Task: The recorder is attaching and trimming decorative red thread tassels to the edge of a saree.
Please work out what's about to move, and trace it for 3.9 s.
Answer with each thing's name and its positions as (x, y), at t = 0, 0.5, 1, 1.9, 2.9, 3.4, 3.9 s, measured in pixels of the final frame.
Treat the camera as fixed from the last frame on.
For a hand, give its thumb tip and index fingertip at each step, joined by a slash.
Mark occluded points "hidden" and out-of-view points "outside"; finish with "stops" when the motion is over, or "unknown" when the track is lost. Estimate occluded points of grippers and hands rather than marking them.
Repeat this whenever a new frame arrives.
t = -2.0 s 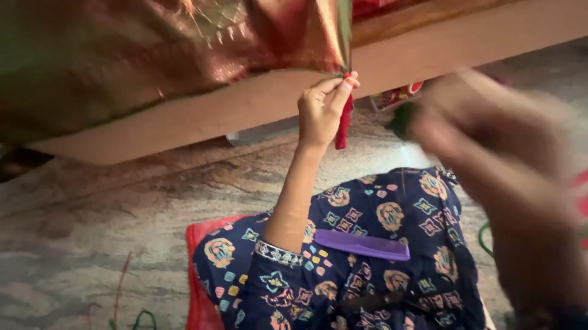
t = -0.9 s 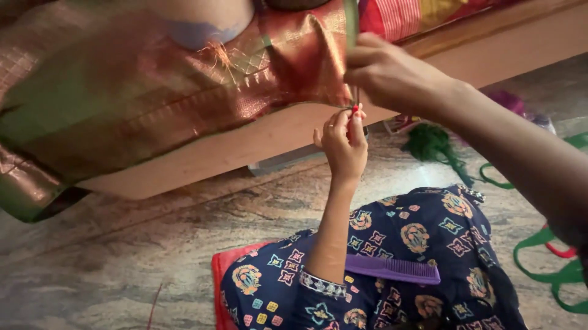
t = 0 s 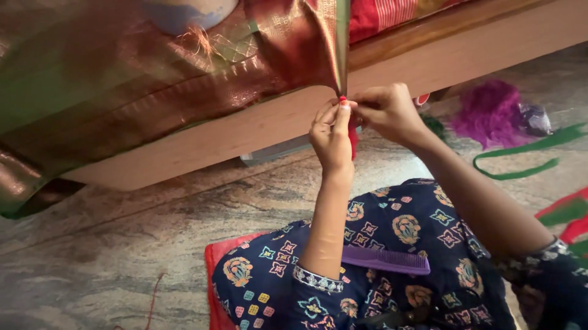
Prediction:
red thread tassel: (352, 134) (340, 100) (338, 102) (352, 133) (335, 106) (345, 130) (350, 135)
left hand: (344, 104)/(354, 106) (344, 104)/(347, 104) (343, 106)/(345, 105) (346, 107)/(352, 104) (338, 112)/(339, 109) (342, 110)/(346, 107) (346, 106)/(360, 109)
right hand: (352, 106)/(350, 100) (337, 87)/(329, 83) (339, 97)/(339, 94) (353, 105)/(347, 99) (315, 94)/(322, 91) (347, 113)/(342, 102) (367, 102)/(364, 102)

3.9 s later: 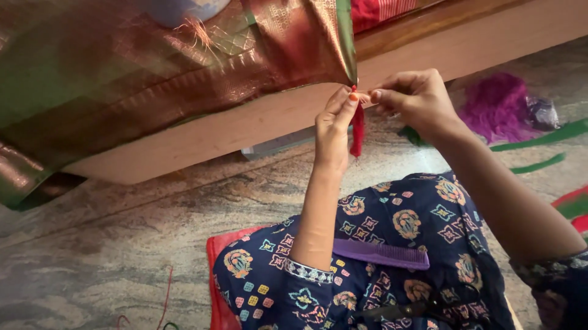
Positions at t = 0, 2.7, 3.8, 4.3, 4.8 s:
red thread tassel: (357, 126) (354, 127) (356, 123) (364, 129) (370, 129)
left hand: (354, 97)/(368, 101) (351, 95)/(355, 96) (353, 99)/(357, 99) (355, 100)/(355, 92) (346, 97)/(358, 99)
right hand: (376, 94)/(372, 93) (534, 249)/(528, 240) (476, 176)/(468, 163) (360, 96)/(353, 99) (379, 98)/(367, 106)

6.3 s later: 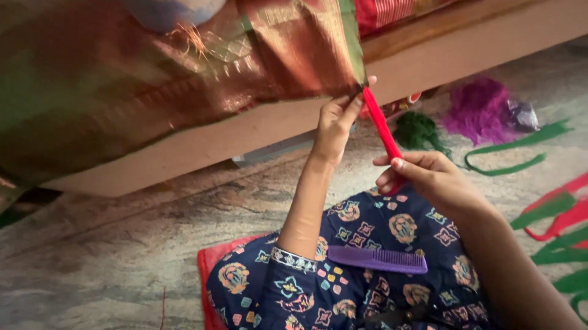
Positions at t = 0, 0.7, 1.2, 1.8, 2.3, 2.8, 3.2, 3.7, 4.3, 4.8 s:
red thread tassel: (382, 130) (360, 127) (367, 103) (365, 121) (366, 134) (363, 125) (357, 136) (355, 121) (349, 132) (351, 132)
green and copper silk saree: (165, 78) (170, 75) (190, 76) (184, 71) (183, 73) (175, 76) (169, 79) (165, 81) (164, 80) (162, 76)
left hand: (362, 97)/(373, 84) (356, 96)/(368, 90) (360, 96)/(367, 96) (363, 88)/(370, 91) (366, 110)/(359, 95) (358, 88)/(368, 88) (357, 90)/(365, 91) (351, 92)/(356, 93) (351, 93)/(355, 95) (349, 101)/(357, 104)
right hand: (397, 163)/(378, 167) (366, 152)/(360, 150) (361, 86)/(356, 91) (366, 100)/(356, 97) (363, 93)/(357, 96) (365, 96)/(352, 102) (360, 102)/(350, 109) (490, 145)/(475, 132) (494, 214)/(477, 200) (364, 97)/(366, 95)

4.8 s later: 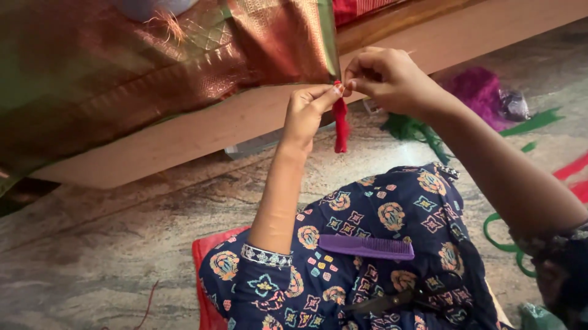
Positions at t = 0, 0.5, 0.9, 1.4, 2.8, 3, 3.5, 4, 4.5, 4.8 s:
red thread tassel: (340, 119) (332, 129) (315, 104) (324, 114) (319, 125) (315, 108) (308, 112) (316, 118) (302, 108) (303, 111)
green and copper silk saree: (154, 66) (154, 66) (151, 70) (146, 70) (141, 74) (144, 75) (145, 76) (138, 75) (144, 74) (139, 75)
thin gold thread: (344, 87) hidden hidden hidden (326, 99) (323, 96) (319, 97) stops
left hand: (337, 88)/(346, 92) (333, 88)/(338, 92) (323, 95)/(325, 94) (317, 95)/(325, 96) (311, 98)/(321, 98) (313, 97)/(320, 99) (312, 98)/(313, 96) (309, 100)/(318, 99) (307, 101)/(310, 100) (308, 101)/(309, 99)
right hand: (350, 84)/(353, 82) (345, 61)/(340, 62) (298, 77)/(306, 76) (328, 97)/(321, 89) (339, 104)/(335, 97) (343, 94)/(331, 86) (289, 82)/(297, 79) (317, 100)/(310, 92) (286, 84)/(278, 82) (298, 88)/(305, 86)

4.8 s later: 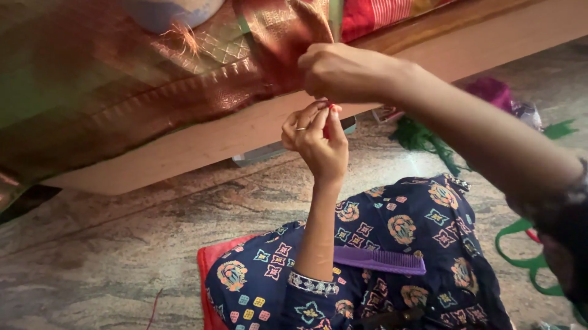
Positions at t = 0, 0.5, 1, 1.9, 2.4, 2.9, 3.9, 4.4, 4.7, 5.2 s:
red thread tassel: (329, 121) (347, 136) (339, 125) (351, 134) (357, 129) (353, 135) (350, 132) (352, 124) (348, 130) (358, 124)
thin gold thread: (344, 109) (345, 109) (349, 109) (356, 110) (356, 106) (356, 101) (346, 101) (348, 104) (354, 104) (352, 92)
left hand: (335, 111)/(335, 109) (340, 109)/(343, 107) (350, 107)/(342, 104) (349, 104)/(347, 106) (356, 108)/(354, 92) (349, 98)/(349, 94) (341, 97)/(344, 99) (331, 95)/(333, 98) (345, 94)/(347, 95) (346, 95)/(347, 89)
right hand: (325, 97)/(333, 95) (345, 111)/(342, 102) (356, 107)/(351, 104) (360, 98)/(352, 97) (353, 94)/(352, 90) (357, 104)/(361, 100) (352, 105)/(352, 94) (364, 98)/(366, 97) (362, 102)/(365, 100) (363, 88)/(369, 72)

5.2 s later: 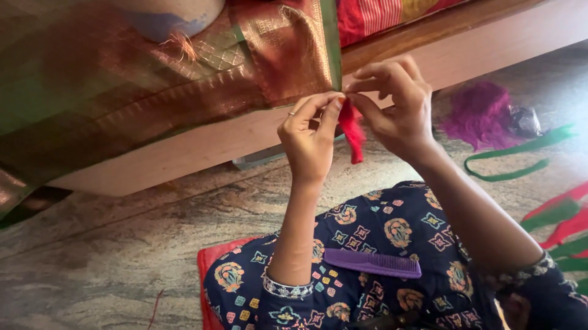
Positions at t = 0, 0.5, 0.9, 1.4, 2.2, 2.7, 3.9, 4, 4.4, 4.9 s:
red thread tassel: (352, 128) (350, 124) (343, 128) (354, 124) (347, 119) (346, 120) (343, 120) (346, 120) (348, 122) (354, 124)
thin gold thread: (345, 96) (348, 100) (343, 99) (343, 91) (339, 92) (335, 91) (333, 99) (334, 103) (338, 122) (333, 122)
black-handled scissors: (406, 320) (406, 320) (406, 320) (406, 320) (406, 320) (406, 320) (406, 320) (406, 320) (414, 315) (435, 308)
left hand: (339, 99)/(341, 94) (341, 99)/(336, 96) (335, 93)/(337, 92) (320, 87)/(328, 106) (308, 83)/(325, 92) (321, 91)/(315, 80) (332, 105)/(332, 103) (331, 109)/(331, 106) (333, 107)/(333, 107) (330, 98)/(334, 97)
right hand: (356, 93)/(361, 77) (356, 96)/(353, 90) (350, 99)/(348, 92) (365, 77)/(370, 75) (357, 81)/(359, 81) (349, 107)/(351, 99) (357, 178)/(353, 175) (380, 243)/(376, 241) (441, 318)/(420, 300) (474, 329)/(462, 300)

